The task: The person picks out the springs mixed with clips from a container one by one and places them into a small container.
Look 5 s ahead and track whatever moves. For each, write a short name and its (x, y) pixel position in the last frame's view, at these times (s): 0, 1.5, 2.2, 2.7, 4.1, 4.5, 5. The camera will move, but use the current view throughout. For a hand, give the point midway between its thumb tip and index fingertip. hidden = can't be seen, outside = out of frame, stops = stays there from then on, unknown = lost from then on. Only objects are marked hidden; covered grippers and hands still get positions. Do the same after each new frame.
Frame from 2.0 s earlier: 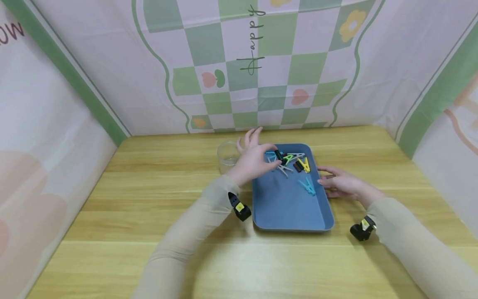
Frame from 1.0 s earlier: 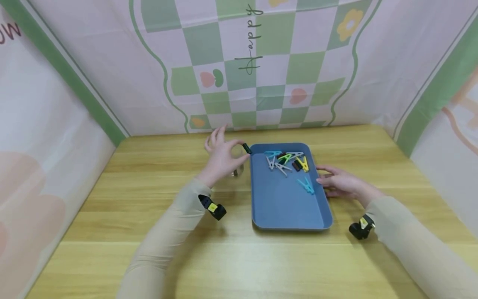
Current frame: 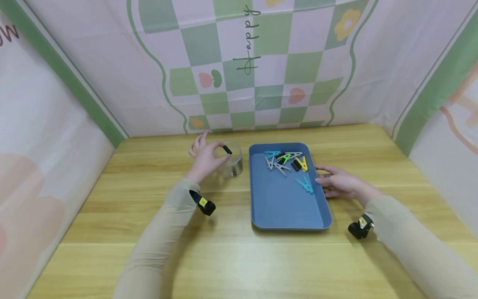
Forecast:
left hand: (238, 152) (238, 149) (243, 146) (256, 143) (301, 160) stops

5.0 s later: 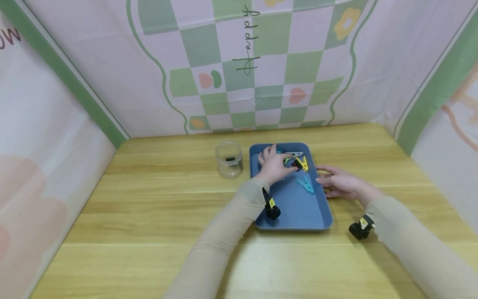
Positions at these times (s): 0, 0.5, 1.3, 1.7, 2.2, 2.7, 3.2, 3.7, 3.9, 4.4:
brown spring: (295, 165) (295, 165) (295, 165) (295, 165) (295, 166) (294, 164) (292, 161) (293, 159) (293, 158) (295, 155)

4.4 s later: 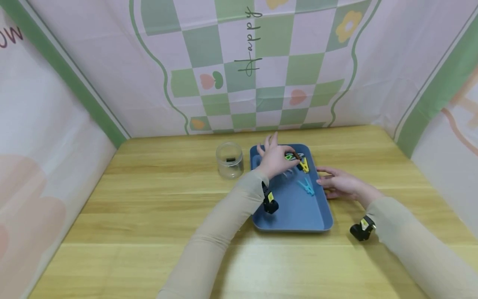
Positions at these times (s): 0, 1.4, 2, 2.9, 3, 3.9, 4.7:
brown spring: (297, 156) (291, 154) (280, 153) (248, 153) (245, 152) (228, 150) (228, 151)
left hand: (307, 159) (301, 156) (289, 155) (259, 154) (255, 153) (238, 151) (239, 152)

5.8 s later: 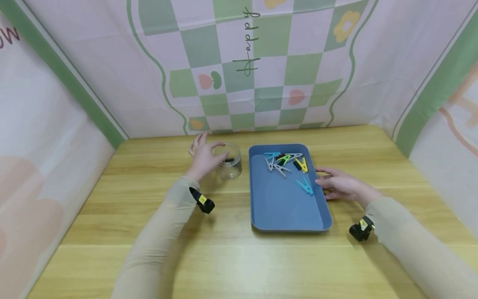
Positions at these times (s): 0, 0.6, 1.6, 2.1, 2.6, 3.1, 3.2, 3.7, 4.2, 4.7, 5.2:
left hand: (237, 149) (242, 146) (275, 147) (287, 150) (295, 152) (305, 156) (307, 156) (308, 160) (307, 164) stops

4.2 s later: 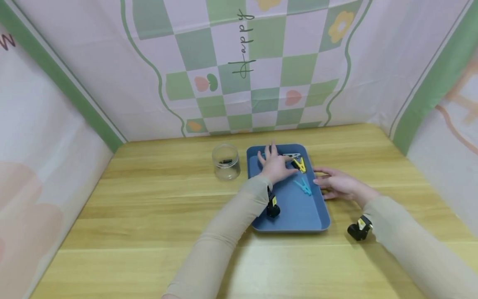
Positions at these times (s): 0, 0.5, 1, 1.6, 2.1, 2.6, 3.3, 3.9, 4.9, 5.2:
black spring: (295, 165) (295, 165) (295, 166) hidden hidden hidden (295, 157) (290, 158) (280, 158) (271, 159)

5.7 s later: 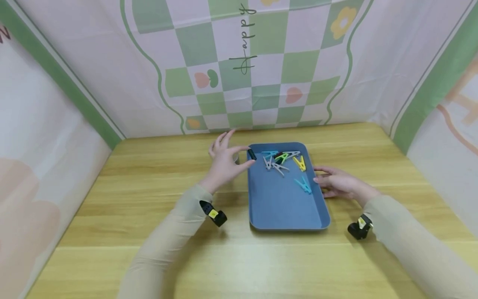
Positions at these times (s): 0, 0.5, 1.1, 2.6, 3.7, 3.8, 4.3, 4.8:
black spring: (252, 154) (235, 153) hidden (227, 157) (227, 157) (227, 157) hidden hidden
left hand: (262, 156) (246, 154) unknown

